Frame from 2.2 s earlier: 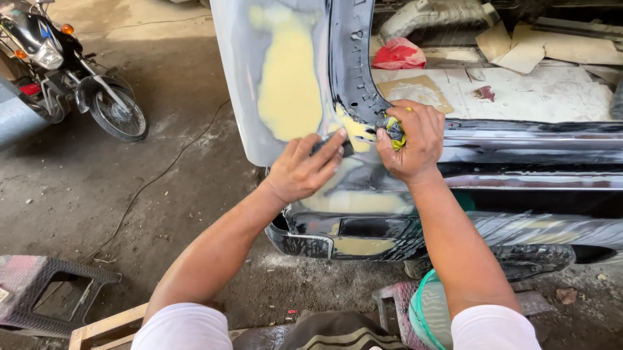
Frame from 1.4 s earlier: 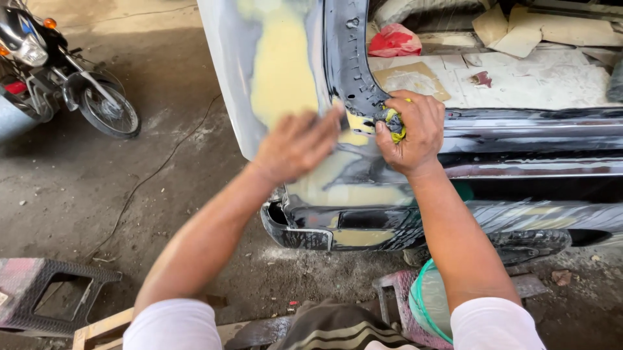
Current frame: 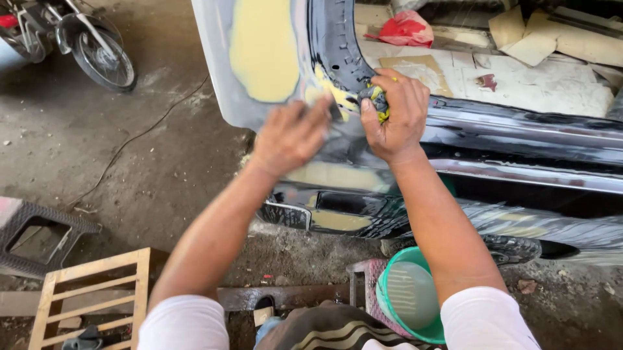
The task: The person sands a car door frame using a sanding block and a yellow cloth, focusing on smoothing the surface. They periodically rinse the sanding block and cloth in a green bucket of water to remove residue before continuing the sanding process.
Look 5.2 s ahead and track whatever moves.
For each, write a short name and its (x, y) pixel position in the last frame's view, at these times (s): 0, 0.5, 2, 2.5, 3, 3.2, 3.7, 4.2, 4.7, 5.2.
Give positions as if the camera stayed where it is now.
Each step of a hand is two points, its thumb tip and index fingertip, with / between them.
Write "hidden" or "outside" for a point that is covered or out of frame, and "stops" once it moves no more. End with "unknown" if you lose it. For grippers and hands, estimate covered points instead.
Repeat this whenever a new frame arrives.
black sanding block: (328, 111) (302, 68) (310, 120) (304, 67) (298, 64) (334, 128) (313, 117) (379, 133) (358, 128) (314, 119)
yellow and grey cloth: (376, 102) (393, 90) (382, 98) (375, 100) (377, 101) (377, 100) (417, 89) (403, 68) (412, 82) (409, 85)
left hand: (318, 115)/(314, 112) (314, 94)/(314, 79) (313, 117)/(310, 113) (311, 89)/(304, 76) (308, 87)/(304, 83) (332, 131)/(328, 132) (331, 129)/(327, 136) (369, 144)/(369, 142) (358, 144)/(364, 131) (329, 136)/(333, 127)
right hand: (365, 103)/(376, 82) (388, 85)/(389, 75) (378, 95)/(382, 78) (371, 97)/(377, 79) (373, 99)/(379, 79) (375, 98)/(380, 79) (430, 77)/(431, 68) (396, 59)/(408, 55) (412, 77)/(416, 64) (417, 77)/(419, 65)

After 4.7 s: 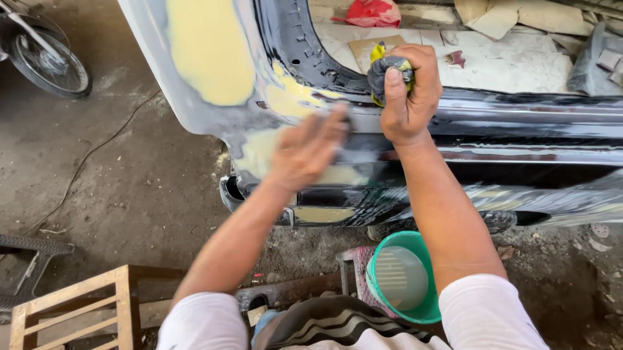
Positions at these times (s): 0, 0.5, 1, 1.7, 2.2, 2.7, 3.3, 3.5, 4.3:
black sanding block: (337, 125) (289, 120) (312, 127) (301, 131) (281, 128) (309, 134) (383, 129) (311, 131) (365, 132)
yellow and grey cloth: (388, 76) (386, 79) (384, 82) (383, 84) (380, 84) (379, 83) (427, 73) stops
left hand: (338, 142)/(343, 128) (307, 136)/(310, 127) (314, 147)/(315, 139) (303, 145)/(305, 133) (290, 140)/(291, 131) (312, 148)/(312, 141) (366, 148)/(372, 133) (319, 148)/(327, 133) (350, 151)/(359, 135)
right hand: (389, 70)/(391, 56) (394, 70)/(394, 57) (392, 76)/(394, 63) (392, 77)/(393, 65) (390, 76)/(393, 64) (389, 75)/(388, 67) (435, 56)/(439, 53) (437, 58)/(440, 56) (432, 62)/(434, 57)

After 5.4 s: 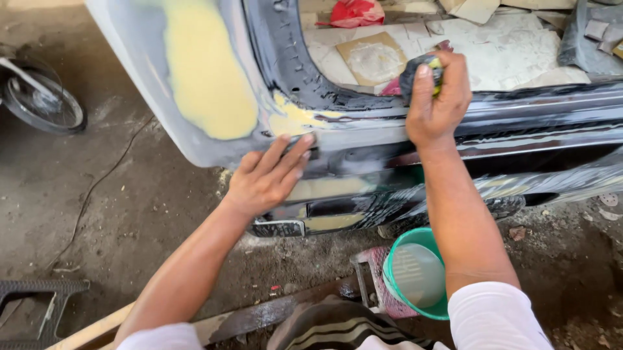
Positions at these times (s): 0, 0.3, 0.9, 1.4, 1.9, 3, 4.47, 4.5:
black sanding block: (301, 147) (385, 137) (306, 134) (254, 110) (281, 146) (282, 131) (212, 133) (215, 135)
yellow and grey cloth: (421, 77) (418, 80) (421, 80) (416, 80) (418, 82) (405, 99) (247, 106) (260, 121)
left hand: (306, 163)/(309, 151) (363, 156)/(371, 137) (308, 154)/(315, 140) (282, 134)/(278, 127) (279, 147)/(277, 144) (279, 135)/(278, 138) (229, 142)/(214, 134) (231, 144)/(216, 135)
right hand: (427, 66)/(430, 60) (424, 67)/(427, 61) (425, 70)/(429, 63) (423, 71)/(427, 62) (423, 72)/(427, 64) (395, 99)/(408, 86) (229, 111)/(244, 104) (242, 119)/(257, 114)

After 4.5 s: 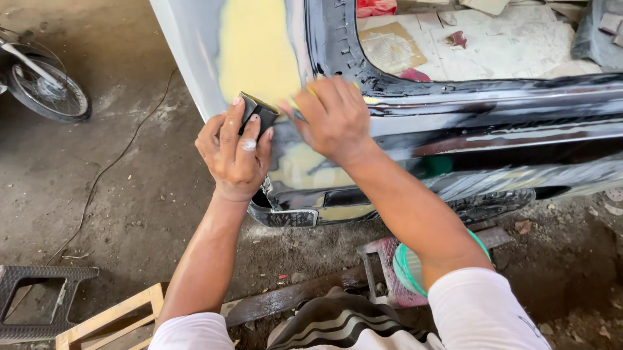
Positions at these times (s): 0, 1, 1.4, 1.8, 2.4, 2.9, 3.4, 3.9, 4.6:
black sanding block: (254, 116) (424, 208) (417, 201) (411, 203) (402, 207) (395, 210) (388, 211) (397, 209) (402, 206)
yellow and grey cloth: (303, 101) (443, 223) (433, 212) (434, 212) (435, 212) (437, 228) (424, 213) (403, 224) (407, 226)
left hand: (268, 125)/(256, 116) (426, 211)/(422, 206) (420, 203)/(416, 203) (399, 212)/(391, 214) (404, 207)/(397, 208) (398, 211)/(393, 212) (393, 211)/(386, 214) (398, 208)/(396, 212) (402, 207)/(399, 208)
right hand: (285, 100)/(302, 95) (454, 211)/(450, 214) (434, 211)/(434, 211) (403, 217)/(413, 217) (437, 223)/(443, 215) (436, 236)/(433, 232) (431, 226)/(436, 215) (405, 240)/(406, 238) (413, 238)/(411, 234)

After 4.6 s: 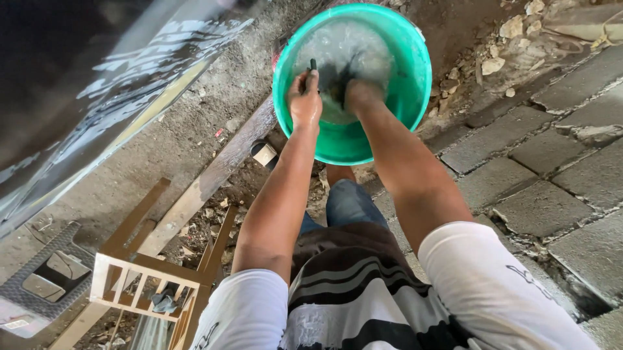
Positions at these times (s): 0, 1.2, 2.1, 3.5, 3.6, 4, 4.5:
black sanding block: (312, 69) (311, 85) (341, 112) outside outside outside outside
yellow and grey cloth: (340, 83) (324, 76) (355, 99) outside outside outside outside
left hand: (312, 73)/(312, 72) (311, 87)/(314, 88) (356, 111)/(348, 103) outside outside outside outside
right hand: (352, 97)/(349, 91) (344, 102)/(341, 89) (370, 92)/(353, 89) outside outside outside outside

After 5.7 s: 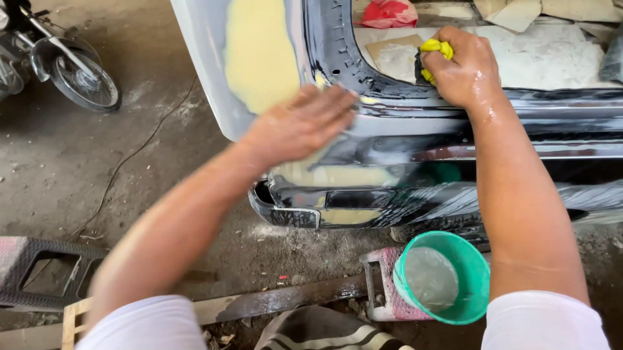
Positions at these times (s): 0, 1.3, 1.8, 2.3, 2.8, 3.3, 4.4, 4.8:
black sanding block: (345, 103) (390, 107) (353, 109) (337, 103) (322, 91) (323, 112) (453, 129) (371, 132)
left hand: (325, 123)/(349, 105) (360, 134)/(383, 112) (337, 130)/(358, 109) (329, 127)/(351, 102) (316, 124)/(338, 106) (319, 125)/(339, 112) (433, 151)/(447, 132) (365, 152)/(382, 135)
right hand: (430, 52)/(434, 43) (429, 56)/(433, 47) (434, 56)/(436, 52) (435, 55)/(437, 48) (430, 56)/(436, 49) (433, 55)/(435, 49) (419, 64)/(424, 51) (416, 65)/(423, 56)

